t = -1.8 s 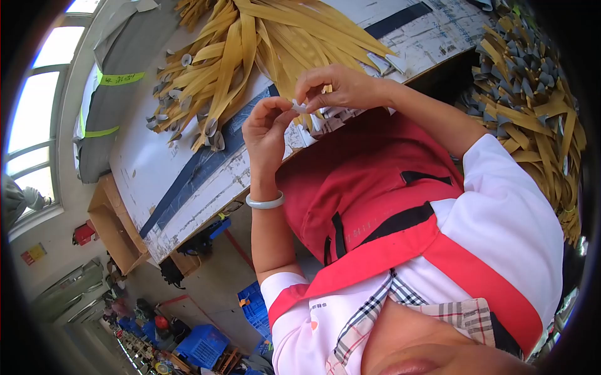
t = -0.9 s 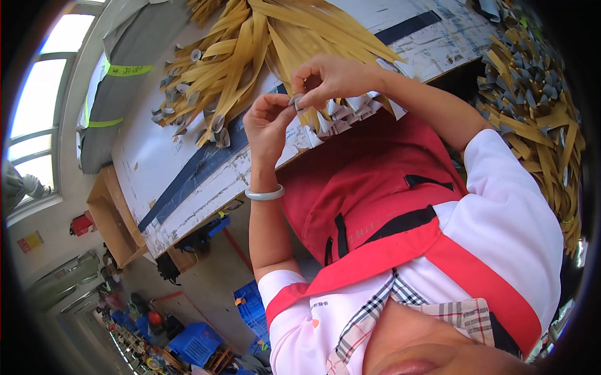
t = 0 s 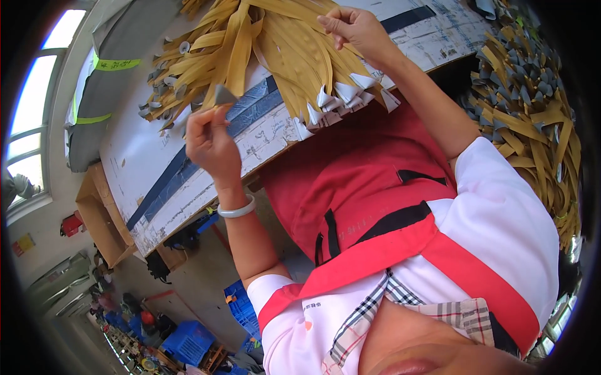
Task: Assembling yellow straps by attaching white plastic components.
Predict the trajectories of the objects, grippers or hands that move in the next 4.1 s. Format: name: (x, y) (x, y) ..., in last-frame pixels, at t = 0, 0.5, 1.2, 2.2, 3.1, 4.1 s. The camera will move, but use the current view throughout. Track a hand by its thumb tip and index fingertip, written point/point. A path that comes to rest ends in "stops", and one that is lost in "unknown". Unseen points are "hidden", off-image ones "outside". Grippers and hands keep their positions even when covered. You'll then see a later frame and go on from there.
yellow strap with grey-white tip: (232, 67) (259, 75) hidden hidden hidden hidden
yellow strap with grey-white tip: hidden hidden (290, 83) (269, 69) (214, 100) hidden
left hand: (227, 108)/(224, 115) (264, 109)/(259, 110) (303, 120)/(302, 115) (284, 109)/(278, 92) (198, 148)/(193, 144) (298, 93)/(294, 86)
right hand: (315, 23)/(320, 34) (272, 86)/(279, 91) (310, 97)/(314, 93) (281, 82)/(282, 77) (306, 77)/(314, 75) (306, 101)/(308, 94)

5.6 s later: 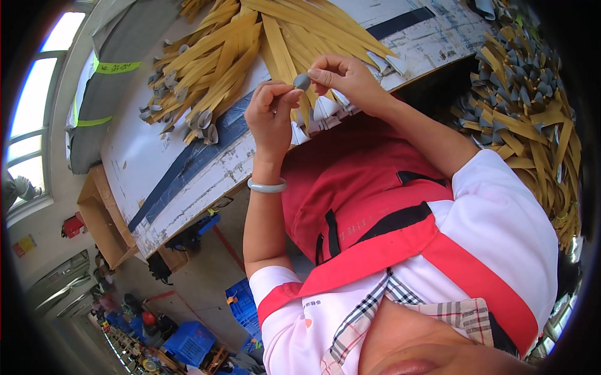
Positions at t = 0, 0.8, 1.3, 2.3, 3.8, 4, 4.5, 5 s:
yellow strap with grey-white tip: hidden hidden (295, 57) (277, 53) hidden hidden hidden hidden
left hand: (299, 93)/(293, 93) (151, 143)/(155, 142) (326, 101)/(322, 85) (286, 89)/(280, 90) (278, 96)/(276, 94) (304, 108)/(302, 104) (286, 105)/(284, 103) (174, 146)/(170, 145)
right hand: (310, 77)/(310, 79) (345, 71)/(350, 69) (335, 96)/(337, 91) (316, 71)/(320, 68) (292, 100)/(296, 96) (298, 85)/(300, 84) (295, 95)/(296, 97) (326, 49)/(333, 55)

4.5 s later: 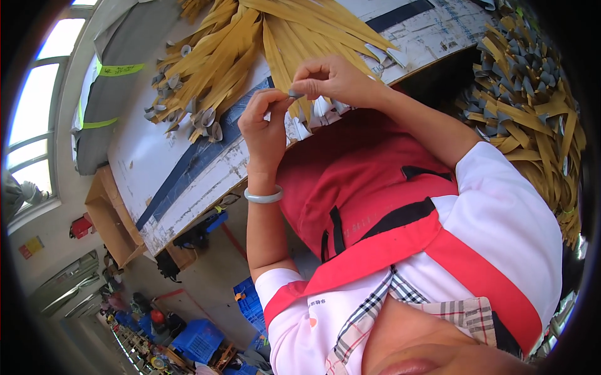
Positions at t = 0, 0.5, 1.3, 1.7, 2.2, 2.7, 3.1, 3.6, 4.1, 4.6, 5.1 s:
yellow strap with grey-white tip: hidden hidden (291, 55) (285, 54) (284, 55) (278, 63) (214, 91) hidden hidden hidden hidden
yellow strap with grey-white tip: hidden hidden hidden hidden hidden hidden hidden (285, 66) (279, 58) (280, 58) (265, 64)
left hand: (288, 99)/(286, 97) (178, 142)/(175, 141) (309, 103)/(305, 95) (296, 95)/(293, 91) (296, 94)/(291, 81) (290, 99)/(292, 97) (201, 125)/(194, 122) (310, 106)/(307, 96) (293, 92)/(289, 91) (294, 93)/(290, 84) (252, 104)/(250, 109)
right hand: (297, 90)/(297, 91) (327, 44)/(333, 50) (313, 94)/(312, 90) (307, 102)/(313, 95) (308, 84)/(309, 80) (303, 84)/(305, 86) (322, 93)/(321, 91) (318, 104)/(322, 99) (304, 91)/(305, 90) (298, 85)/(298, 83) (299, 77)/(303, 80)

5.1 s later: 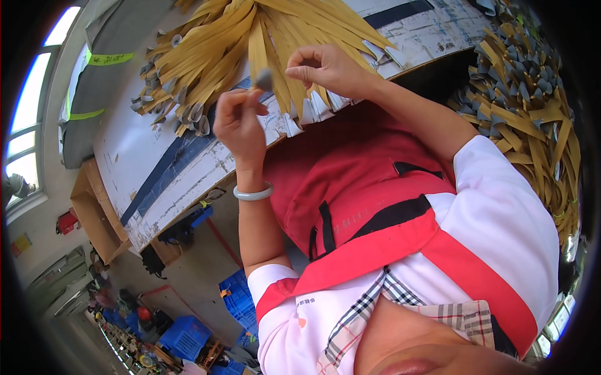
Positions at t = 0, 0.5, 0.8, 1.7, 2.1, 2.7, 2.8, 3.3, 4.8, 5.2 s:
yellow strap with grey-white tip: hidden (330, 50) (311, 48) (289, 48) (277, 54) hidden hidden hidden hidden hidden
yellow strap with grey-white tip: hidden hidden hidden hidden hidden (298, 58) (295, 59) (289, 56) (281, 56) (276, 55)
left hand: (243, 95)/(240, 100) (322, 100)/(323, 88) (330, 96)/(329, 86) (291, 82)/(287, 73) (267, 90)/(264, 94) (309, 105)/(310, 97) (305, 101)/(304, 97) (306, 95)/(304, 91) (280, 92)/(280, 95) (281, 93)/(280, 95)
right hand: (293, 69)/(296, 72) (354, 95)/(360, 88) (339, 81)/(340, 79) (304, 70)/(305, 72) (301, 68)/(306, 74) (322, 91)/(322, 86) (317, 96)/(313, 91) (307, 85)/(308, 82) (296, 94)/(304, 86) (289, 89)/(297, 82)

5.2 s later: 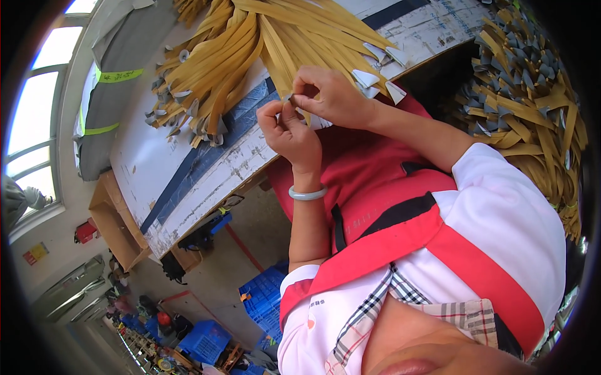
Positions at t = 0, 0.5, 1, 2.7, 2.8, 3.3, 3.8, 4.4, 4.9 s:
yellow strap with grey-white tip: (279, 66) (285, 67) (226, 97) hidden hidden hidden hidden hidden hidden
yellow strap with grey-white tip: hidden hidden hidden (276, 66) (279, 65) (226, 91) hidden hidden hidden
left hand: (287, 102)/(287, 104) (298, 103)/(295, 103) (235, 132)/(231, 128) (289, 107)/(286, 106) (286, 101)/(282, 98) (203, 134)/(200, 133) (298, 118)/(293, 107) (287, 106)/(284, 105) (281, 109)/(276, 107)
right hand: (295, 97)/(301, 91) (300, 93)/(303, 95) (317, 109)/(315, 105) (294, 100)/(296, 95) (296, 92)/(295, 88) (302, 56)/(308, 61) (305, 104)/(305, 103) (288, 103)/(296, 98) (286, 95)/(289, 96)

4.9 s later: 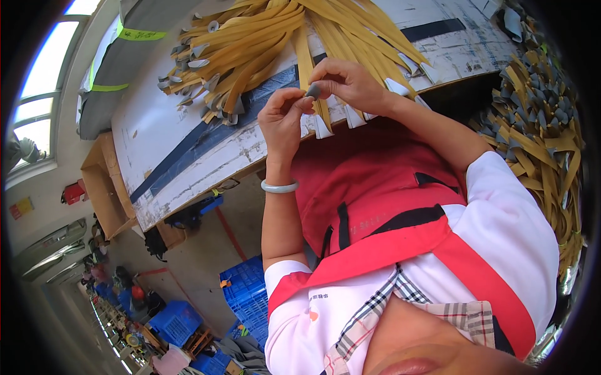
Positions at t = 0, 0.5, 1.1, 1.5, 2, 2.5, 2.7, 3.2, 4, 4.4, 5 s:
yellow strap with grey-white tip: (305, 58) (239, 84) hidden hidden hidden hidden hidden hidden hidden hidden hidden
yellow strap with grey-white tip: (305, 77) (305, 77) (302, 78) (306, 57) (309, 61) (304, 54) (304, 61) (301, 62) hidden hidden hidden
left hand: (308, 97)/(303, 93) (210, 108)/(207, 107) (318, 127)/(311, 120) (311, 109)/(306, 106) (309, 109)/(305, 101) (307, 101)/(304, 93) (304, 99)/(302, 89) (224, 108)/(225, 113) (340, 122)/(338, 117) (329, 116)/(326, 113) (317, 101)/(317, 100)
right hand: (317, 84)/(319, 85) (323, 69)/(328, 73) (325, 119)/(322, 115) (317, 112)/(314, 104) (316, 112)/(317, 106) (309, 90)/(316, 87) (314, 94)/(315, 91) (312, 63)/(318, 70) (340, 103)/(335, 100) (339, 117)/(336, 110) (329, 99)/(332, 95)

